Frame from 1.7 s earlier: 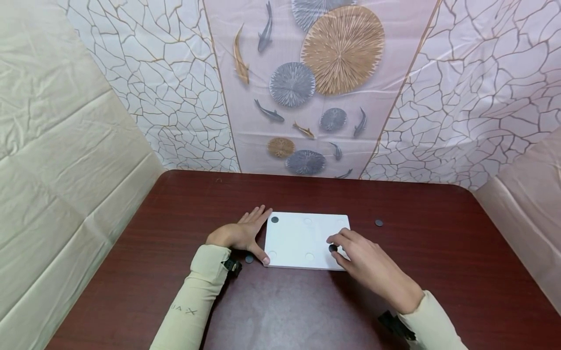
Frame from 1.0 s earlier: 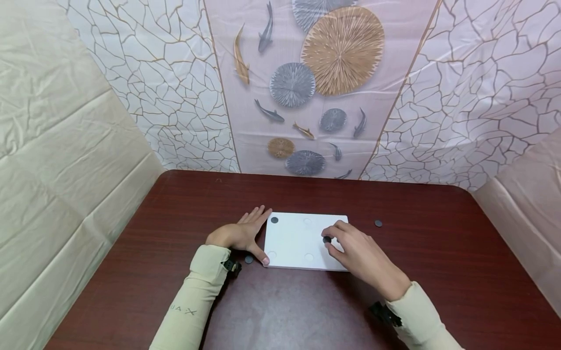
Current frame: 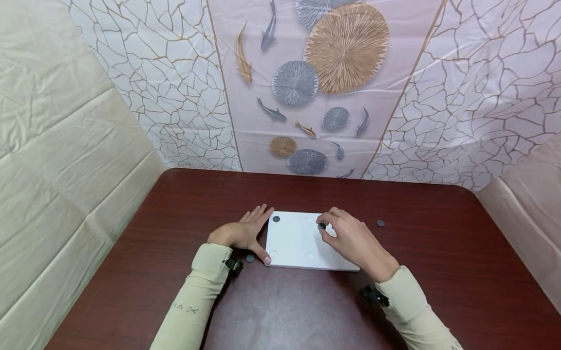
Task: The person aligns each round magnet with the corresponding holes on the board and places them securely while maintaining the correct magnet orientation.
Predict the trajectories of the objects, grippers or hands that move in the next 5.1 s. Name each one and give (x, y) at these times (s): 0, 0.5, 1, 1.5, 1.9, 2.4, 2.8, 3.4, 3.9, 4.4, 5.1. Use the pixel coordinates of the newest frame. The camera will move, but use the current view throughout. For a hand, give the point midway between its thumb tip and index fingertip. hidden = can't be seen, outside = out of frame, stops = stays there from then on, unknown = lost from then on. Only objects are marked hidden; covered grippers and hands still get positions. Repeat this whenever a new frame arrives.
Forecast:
round dark grey magnet: (323, 226) (321, 222) (319, 220) (316, 217) (313, 216) (312, 216) (311, 218) stops
right hand: (325, 228) (324, 223) (322, 221) (319, 218) (316, 217) (314, 218) (314, 219) (314, 220) (315, 219) (321, 220) (331, 221)

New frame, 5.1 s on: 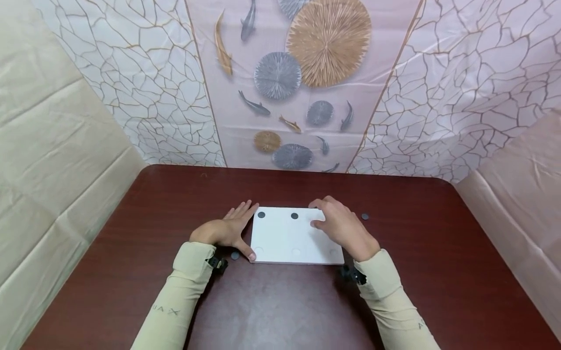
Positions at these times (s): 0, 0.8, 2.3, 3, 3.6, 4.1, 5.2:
round dark grey magnet: (365, 216) hidden (365, 215) (366, 215) (366, 211) (363, 207) (348, 203)
right hand: (316, 216) (355, 206) (367, 215) (369, 214) (369, 211) (366, 208) (352, 205)

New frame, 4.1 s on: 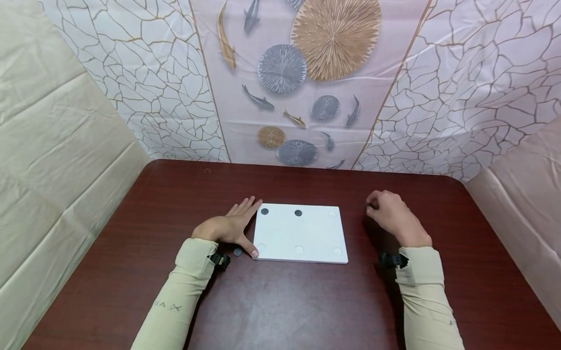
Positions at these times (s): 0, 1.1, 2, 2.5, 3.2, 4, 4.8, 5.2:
round dark grey magnet: (368, 205) (353, 201) (342, 205) (337, 208) (333, 211) stops
right hand: (372, 206) (357, 203) (346, 206) (341, 208) (337, 212) (337, 215) (337, 214) (344, 204)

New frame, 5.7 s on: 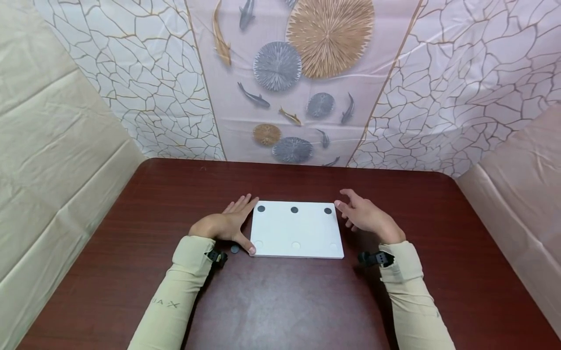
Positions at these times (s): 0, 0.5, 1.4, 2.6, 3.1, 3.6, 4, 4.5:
left hand: (264, 222) (264, 222) (260, 212) (239, 209) (236, 221) stops
right hand: (341, 196) (332, 209) (329, 214) stops

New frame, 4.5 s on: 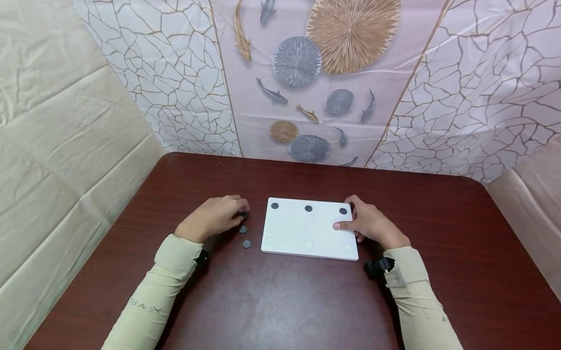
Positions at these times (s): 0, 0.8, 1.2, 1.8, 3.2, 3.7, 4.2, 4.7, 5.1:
round dark grey magnet: (245, 215) (255, 215) (259, 220) (264, 228) (269, 238) stops
left hand: (249, 216) (261, 217) (266, 222) (268, 229) (272, 240) (275, 243) (275, 240) (265, 229) (257, 223)

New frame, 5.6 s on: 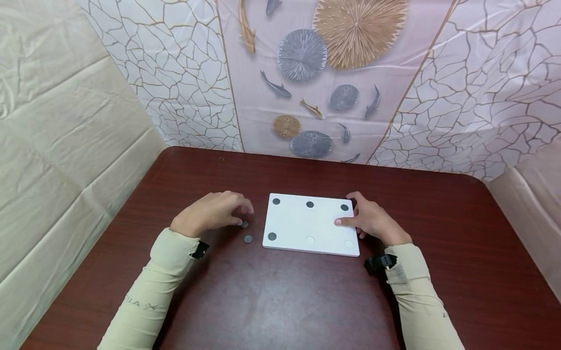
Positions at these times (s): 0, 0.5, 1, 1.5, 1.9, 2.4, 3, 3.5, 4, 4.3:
round dark grey magnet: (245, 225) (245, 225) (245, 225) (245, 224) (245, 224) (245, 224) (249, 222) (252, 219) (263, 218) (269, 218)
left hand: (252, 221) (251, 224) (250, 225) (250, 225) (249, 226) (248, 226) (252, 222) (258, 221) (268, 219) (274, 220)

